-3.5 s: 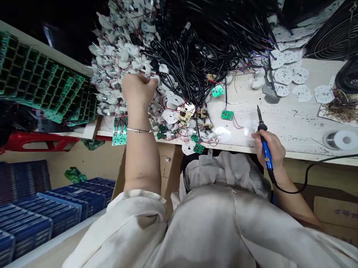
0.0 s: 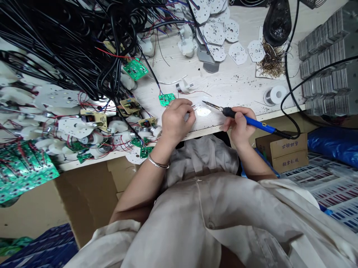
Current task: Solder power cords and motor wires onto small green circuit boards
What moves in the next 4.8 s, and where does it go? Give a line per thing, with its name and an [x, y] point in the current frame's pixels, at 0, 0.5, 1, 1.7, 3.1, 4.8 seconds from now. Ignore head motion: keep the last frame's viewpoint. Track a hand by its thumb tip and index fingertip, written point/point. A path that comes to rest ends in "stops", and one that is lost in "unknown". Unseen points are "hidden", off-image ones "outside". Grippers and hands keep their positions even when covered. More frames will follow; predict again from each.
blue soldering iron: [242, 118] [250, 118] [244, 118] [235, 119] [242, 117] [218, 69]
left hand: [190, 111]/[192, 113] [202, 94]/[203, 85] [196, 103]/[194, 104] [190, 109]/[192, 113] [191, 109]/[193, 113] [48, 95]/[52, 75]
right hand: [239, 112]/[231, 110] [247, 110]/[243, 105] [239, 113]/[236, 108] [230, 115]/[224, 114] [240, 113]/[233, 109] [215, 61]/[209, 54]

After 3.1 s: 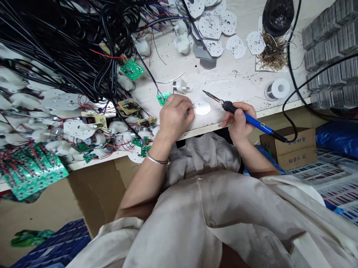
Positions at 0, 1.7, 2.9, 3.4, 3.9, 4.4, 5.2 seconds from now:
blue soldering iron: [242, 114] [216, 64] [204, 104] [208, 106] [209, 104] [235, 113] [208, 100]
small green circuit board with cord: hidden hidden [134, 69] [147, 79] [158, 89] [163, 85] [149, 93]
left hand: [190, 107]/[192, 111] [45, 99]/[49, 79] [136, 74]/[133, 60] [160, 70]/[164, 65] [185, 96]/[187, 95] [188, 97]/[191, 100] [179, 97]/[181, 98]
right hand: [238, 110]/[232, 106] [212, 56]/[206, 49] [201, 102]/[193, 95] [207, 105]/[196, 98] [205, 102]/[195, 93] [227, 112]/[223, 95] [201, 103]/[192, 94]

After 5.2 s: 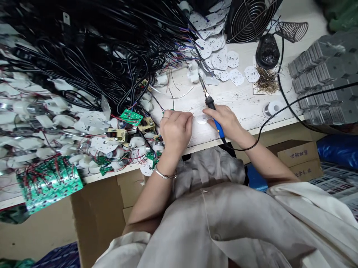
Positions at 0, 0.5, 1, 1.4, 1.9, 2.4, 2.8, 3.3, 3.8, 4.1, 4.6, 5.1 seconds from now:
blue soldering iron: [215, 118] [208, 121] [233, 130] [228, 130] [228, 131] [235, 129] [271, 126] [267, 119] [272, 124] [236, 131] [227, 131] [225, 132]
small green circuit board with cord: [165, 113] [165, 113] [172, 111] [168, 111] [169, 112] [169, 111] [173, 113] [173, 108] hidden hidden hidden [168, 113]
left hand: [190, 116]/[191, 116] [191, 120]/[192, 123] [192, 120]/[194, 125] [192, 120]/[194, 125] [191, 121]/[194, 125] [191, 120]/[193, 124] [183, 111]/[178, 103] [180, 107]/[176, 103] [188, 111]/[188, 111] [190, 118]/[189, 121] [189, 121]/[191, 125] [188, 124]/[190, 128]
right hand: [208, 120]/[201, 113] [201, 123]/[194, 115] [228, 126]/[219, 120] [221, 122]/[215, 125] [220, 124]/[213, 126] [230, 123]/[222, 122] [271, 116]/[265, 111] [266, 110]/[263, 104] [273, 113]/[265, 108] [232, 122]/[224, 122] [221, 124]/[215, 126] [218, 124]/[212, 128]

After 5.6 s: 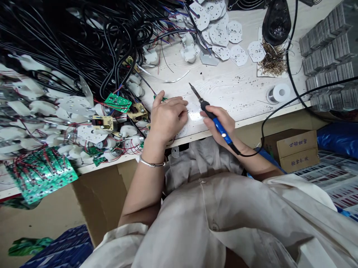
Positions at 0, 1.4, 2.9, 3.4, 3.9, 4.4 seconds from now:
blue soldering iron: [214, 120] [224, 127] [213, 122] [211, 122] [211, 119] [212, 118]
left hand: [187, 110]/[186, 116] [186, 111]/[188, 114] [5, 88]/[11, 100] unknown
right hand: [204, 121]/[202, 110] [216, 119]/[210, 119] [206, 120]/[204, 110] [205, 120]/[203, 110] [205, 118]/[203, 108] [205, 116]/[204, 105]

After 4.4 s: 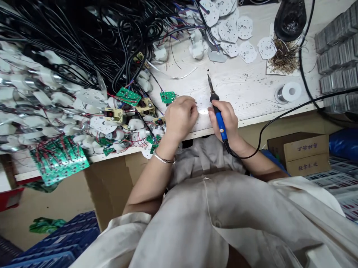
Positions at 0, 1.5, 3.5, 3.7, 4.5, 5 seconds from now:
blue soldering iron: [218, 115] [235, 124] [232, 121] [233, 122] [223, 117] [211, 119]
right hand: [211, 113]/[210, 102] [231, 115]/[223, 117] [226, 112]/[218, 114] [226, 114]/[217, 115] [215, 118]/[212, 109] [203, 118]/[200, 112]

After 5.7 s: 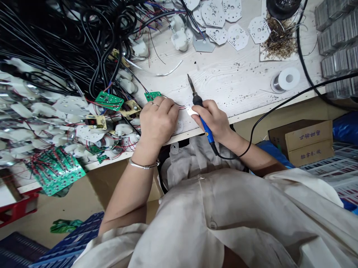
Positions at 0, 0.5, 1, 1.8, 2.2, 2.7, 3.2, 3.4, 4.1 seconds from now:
blue soldering iron: [202, 117] [202, 117] [202, 118] [228, 118] [224, 118] [225, 117] [227, 116] [228, 116] [250, 55]
left hand: [178, 107]/[179, 113] [181, 111]/[178, 111] [182, 101]/[182, 103] [183, 110]/[185, 113] [183, 110]/[185, 113] [184, 110]/[185, 114] [183, 110]/[185, 113] [182, 112]/[183, 116] [179, 117]/[179, 117]
right hand: [193, 115]/[190, 109] [194, 115]/[190, 109] [194, 113]/[190, 108] [221, 109]/[211, 113] [218, 109]/[210, 114] [218, 108]/[210, 113] unknown

